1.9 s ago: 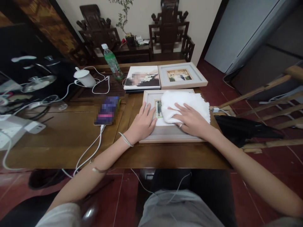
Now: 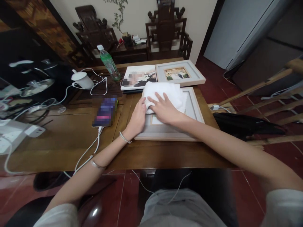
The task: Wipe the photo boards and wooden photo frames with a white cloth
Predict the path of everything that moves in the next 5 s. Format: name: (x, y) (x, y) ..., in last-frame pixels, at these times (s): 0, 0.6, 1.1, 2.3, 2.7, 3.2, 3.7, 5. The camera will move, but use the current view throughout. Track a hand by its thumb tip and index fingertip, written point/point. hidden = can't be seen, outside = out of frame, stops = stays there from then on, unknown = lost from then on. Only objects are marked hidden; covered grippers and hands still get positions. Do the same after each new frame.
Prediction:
white cloth: (164, 98) (200, 122) (177, 124) (204, 128) (190, 100) (163, 94) (204, 92) (200, 111)
left hand: (144, 105)/(147, 97) (153, 110)/(151, 101) (154, 111)/(152, 102) (153, 115)/(153, 105) (153, 116)/(156, 108) (153, 115)/(157, 111) stops
right hand: (155, 111)/(149, 109) (187, 138)/(180, 137) (163, 140)/(159, 139) (199, 147)/(186, 148) (184, 112)/(173, 106) (157, 104)/(149, 102) (195, 103)/(187, 102) (193, 124)/(184, 122)

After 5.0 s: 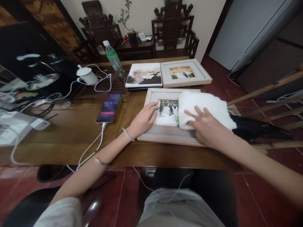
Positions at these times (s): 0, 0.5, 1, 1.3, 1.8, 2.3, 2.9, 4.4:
white cloth: (205, 112) (197, 110) (194, 124) (191, 116) (194, 113) (196, 108) (194, 120) (192, 113)
right hand: (198, 124)/(189, 122) (190, 125)/(179, 120) (187, 139)/(173, 137) (185, 131)/(172, 128) (189, 129)/(176, 126) (192, 123)/(178, 119) (191, 138)/(177, 136) (189, 130)/(177, 127)

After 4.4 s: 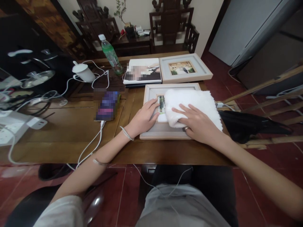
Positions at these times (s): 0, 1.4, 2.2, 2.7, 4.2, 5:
white cloth: (192, 109) (190, 113) (196, 125) (196, 93) (210, 97) (195, 118)
left hand: (159, 114)/(161, 105) (159, 116)/(161, 106) (158, 113)/(160, 104) (156, 112)/(159, 102) (158, 110)/(156, 99) (159, 110)/(157, 100)
right hand: (189, 126)/(177, 124) (187, 130)/(176, 130) (189, 142)/(177, 143) (190, 105)/(178, 102) (201, 112)/(193, 114) (186, 135)/(176, 135)

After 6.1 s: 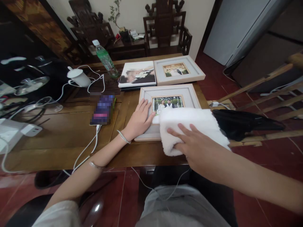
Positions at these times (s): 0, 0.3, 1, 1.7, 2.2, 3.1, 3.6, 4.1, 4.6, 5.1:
white cloth: (192, 130) (185, 106) (188, 117) (186, 115) (186, 115) (186, 123) (187, 97) (174, 118) (178, 104) (165, 102)
left hand: (155, 113)/(153, 104) (155, 115)/(153, 104) (155, 116)/(153, 104) (155, 116)/(154, 104) (155, 117)/(153, 105) (155, 117)/(154, 105) (150, 112)/(153, 104) (150, 112)/(152, 103) (151, 107)/(151, 101) (140, 103)/(146, 95)
right hand: (183, 152)/(173, 149) (178, 118)/(169, 116) (181, 135)/(170, 130) (179, 132)/(168, 127) (179, 132)/(169, 128) (176, 141)/(166, 138) (181, 110)/(171, 108) (165, 132)/(156, 132) (171, 118)/(161, 116) (154, 116)/(149, 114)

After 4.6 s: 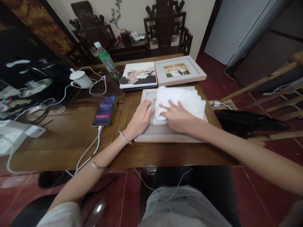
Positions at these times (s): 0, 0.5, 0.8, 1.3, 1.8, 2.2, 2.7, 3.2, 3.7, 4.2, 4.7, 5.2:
white cloth: (179, 105) (166, 103) (181, 87) (188, 130) (176, 110) (208, 111) (177, 105) (199, 112) (190, 114) (192, 99) (171, 109) (198, 119)
left hand: (152, 108)/(152, 102) (141, 104)/(147, 96) (152, 108)/(150, 99) (148, 105)/(150, 99) (150, 105)/(149, 99) (151, 108)/(149, 100) (152, 109)/(149, 100) (153, 110)/(150, 101) (155, 112)/(153, 101) (155, 112)/(153, 102) (153, 110)/(151, 100) (157, 114)/(153, 101)
right hand: (172, 119)/(162, 117) (156, 117)/(150, 115) (173, 99)/(165, 100) (174, 154)/(166, 150) (176, 124)/(166, 129) (206, 123)/(195, 126) (171, 120)/(162, 118) (193, 124)/(185, 127) (182, 131)/(174, 130) (189, 112)/(179, 112) (166, 126)/(157, 126) (202, 139)/(190, 141)

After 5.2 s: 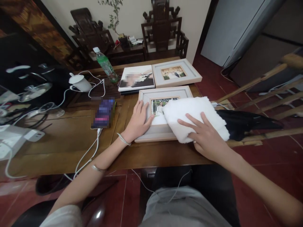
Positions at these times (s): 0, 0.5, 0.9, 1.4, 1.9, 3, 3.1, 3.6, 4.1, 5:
white cloth: (195, 120) (194, 120) (197, 101) (195, 128) (173, 91) (180, 87) (195, 88) (195, 123) (185, 95) (184, 96)
left hand: (155, 116)/(150, 103) (154, 107)/(152, 95) (144, 116)/(148, 102) (144, 114)/(144, 102) (144, 110)/(145, 101) (144, 115)/(141, 102) (144, 115)/(142, 102) (145, 115)/(144, 103) (143, 115)/(146, 104) (143, 116)/(149, 107)
right hand: (198, 139)/(188, 141) (193, 138)/(186, 141) (198, 115)/(184, 112) (193, 150)/(177, 146) (168, 104)/(157, 100) (171, 97)/(167, 98) (184, 98)/(179, 98) (190, 140)/(179, 142) (185, 108)/(175, 106) (180, 111)/(171, 109)

